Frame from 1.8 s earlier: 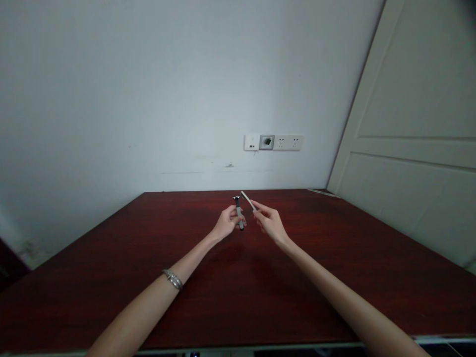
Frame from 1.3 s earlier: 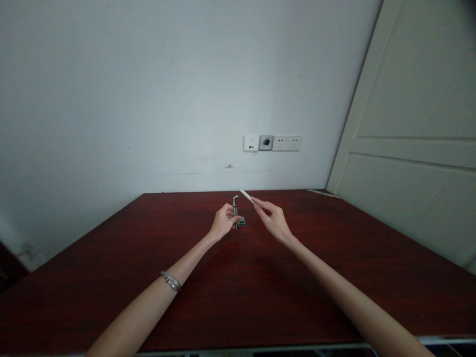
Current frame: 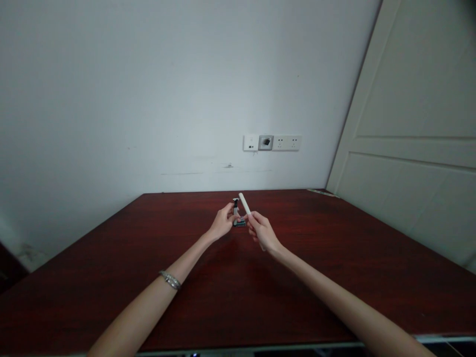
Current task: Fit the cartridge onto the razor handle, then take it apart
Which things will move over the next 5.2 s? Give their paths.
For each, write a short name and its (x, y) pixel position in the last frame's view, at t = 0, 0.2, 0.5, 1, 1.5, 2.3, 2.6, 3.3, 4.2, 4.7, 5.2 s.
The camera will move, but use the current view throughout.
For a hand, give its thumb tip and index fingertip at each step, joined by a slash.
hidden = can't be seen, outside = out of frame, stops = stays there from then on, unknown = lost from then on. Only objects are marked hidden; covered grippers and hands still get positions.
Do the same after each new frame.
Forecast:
white toothbrush: (251, 218) (248, 224) (249, 223) (245, 224) (248, 215) (249, 215) (249, 218) (247, 223) (245, 217) (245, 220) (256, 202)
left hand: (240, 216)/(239, 211) (238, 215)/(238, 209) (239, 216)/(239, 211) (238, 216)/(238, 211) (239, 216)/(239, 212) (240, 217)/(239, 212) (240, 217)/(240, 211) (238, 218)/(238, 212) (238, 217)/(240, 210) (238, 216)/(240, 211) (230, 213)/(235, 212)
right hand: (248, 217)/(245, 222) (247, 220)/(244, 227) (246, 217)/(244, 223) (243, 218)/(241, 225) (245, 216)/(243, 221) (247, 216)/(244, 223) (246, 217)/(244, 224) (245, 217)/(242, 224) (243, 216)/(241, 223) (241, 217)/(241, 224) (257, 204)/(250, 195)

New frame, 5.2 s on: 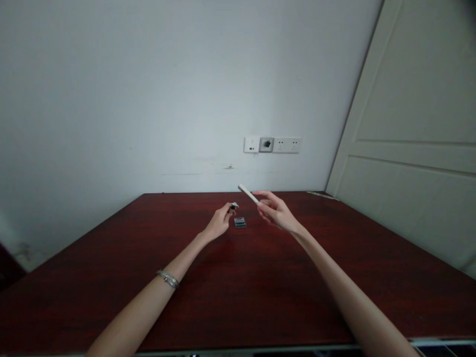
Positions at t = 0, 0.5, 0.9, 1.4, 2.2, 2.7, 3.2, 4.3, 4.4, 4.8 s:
white toothbrush: (258, 203) (255, 216) (254, 216) (253, 215) (256, 207) (254, 219) (257, 209) (255, 200) stops
left hand: (232, 214)/(237, 212) (232, 214)/(238, 211) (231, 215)/(238, 210) (230, 214)/(236, 210) (230, 213)/(235, 210) (231, 214)/(237, 211) (233, 215)/(237, 212) (240, 219)/(241, 217) stops
right hand: (259, 205)/(253, 196) (257, 217)/(247, 212) (255, 217)/(245, 212) (255, 216)/(245, 210) (257, 210)/(249, 203) (256, 218)/(246, 213) (260, 211)/(251, 205) (255, 201)/(249, 197) stops

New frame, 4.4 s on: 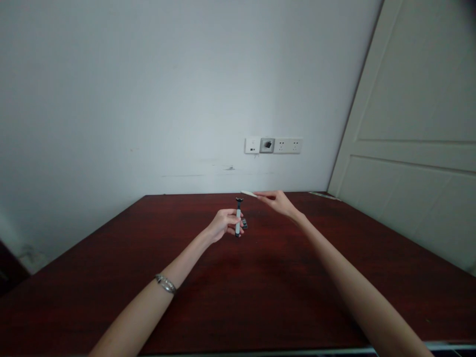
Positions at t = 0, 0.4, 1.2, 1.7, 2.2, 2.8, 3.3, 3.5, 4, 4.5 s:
white toothbrush: (260, 197) (258, 200) (254, 205) (258, 208) (259, 212) (261, 207) (260, 209) (258, 214) (258, 208) (256, 214)
right hand: (258, 199)/(252, 195) (258, 201)/(251, 195) (257, 206)/(250, 199) (257, 208)/(252, 202) (260, 211)/(254, 205) (262, 209)/(255, 203) (261, 211)/(251, 206) (259, 215)/(250, 210) (259, 210)/(250, 205) (257, 215)/(247, 211)

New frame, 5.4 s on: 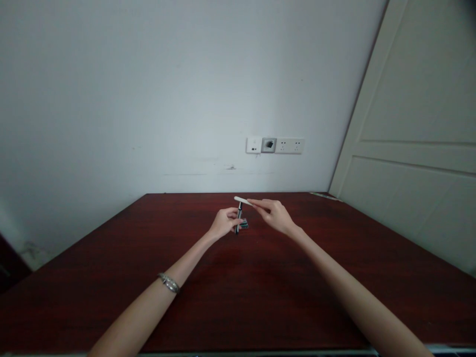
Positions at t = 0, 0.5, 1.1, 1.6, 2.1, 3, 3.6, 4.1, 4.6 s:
white toothbrush: (254, 205) (258, 201) (256, 203) (256, 199) (263, 194) (252, 224) (251, 217) (247, 221) (248, 221)
right hand: (257, 207)/(250, 199) (261, 203)/(254, 196) (258, 204)/(250, 197) (258, 199)/(251, 194) (264, 195)/(259, 190) (248, 219)/(249, 224) (247, 216)/(246, 221) (242, 217)/(241, 223) (244, 216)/(243, 222)

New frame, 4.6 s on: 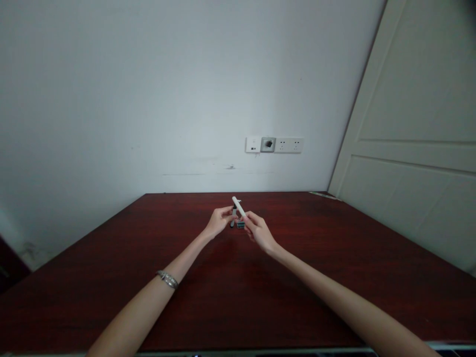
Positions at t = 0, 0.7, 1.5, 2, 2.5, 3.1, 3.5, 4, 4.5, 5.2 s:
white toothbrush: (246, 220) (267, 210) (267, 222) (265, 231) stops
dark razor cartridge: hidden hidden hidden hidden hidden hidden (240, 223) (240, 222) (240, 222) (243, 211)
right hand: (243, 215)/(242, 221) (267, 210)/(264, 209) (266, 221)/(263, 221) (262, 225)/(260, 229) (256, 216)/(255, 218) (242, 221)/(240, 221) (242, 222)/(241, 223) (242, 222)/(241, 224) (240, 221)/(241, 224) (244, 210)/(243, 213)

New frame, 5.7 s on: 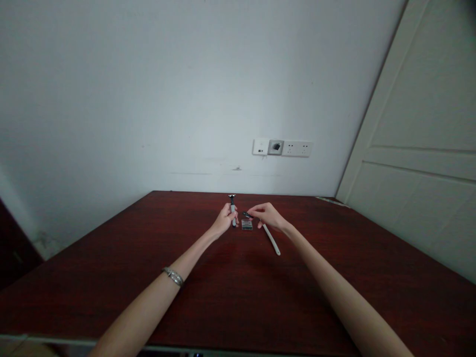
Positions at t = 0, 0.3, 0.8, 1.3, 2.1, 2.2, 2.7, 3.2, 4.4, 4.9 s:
grey and black razor handle: (233, 210) (232, 211) (233, 210) (235, 211) (232, 210) (232, 210) (231, 210) (240, 220) (243, 223) (243, 224)
left hand: (239, 212)/(236, 210) (239, 211)/(236, 210) (243, 215)/(240, 211) (243, 215)/(240, 213) (241, 213)/(238, 211) (241, 213)/(239, 211) (234, 206)/(236, 204) (245, 223)/(241, 219) (248, 228)/(243, 224) (248, 229)/(242, 225)
right hand: (248, 212)/(246, 216) (248, 211)/(247, 215) (245, 212)/(244, 215) (245, 211)/(243, 214) (248, 215)/(245, 211) (248, 214)/(245, 211) (251, 208)/(249, 205) (251, 207)/(249, 203) (250, 211)/(246, 207) (250, 212)/(246, 210)

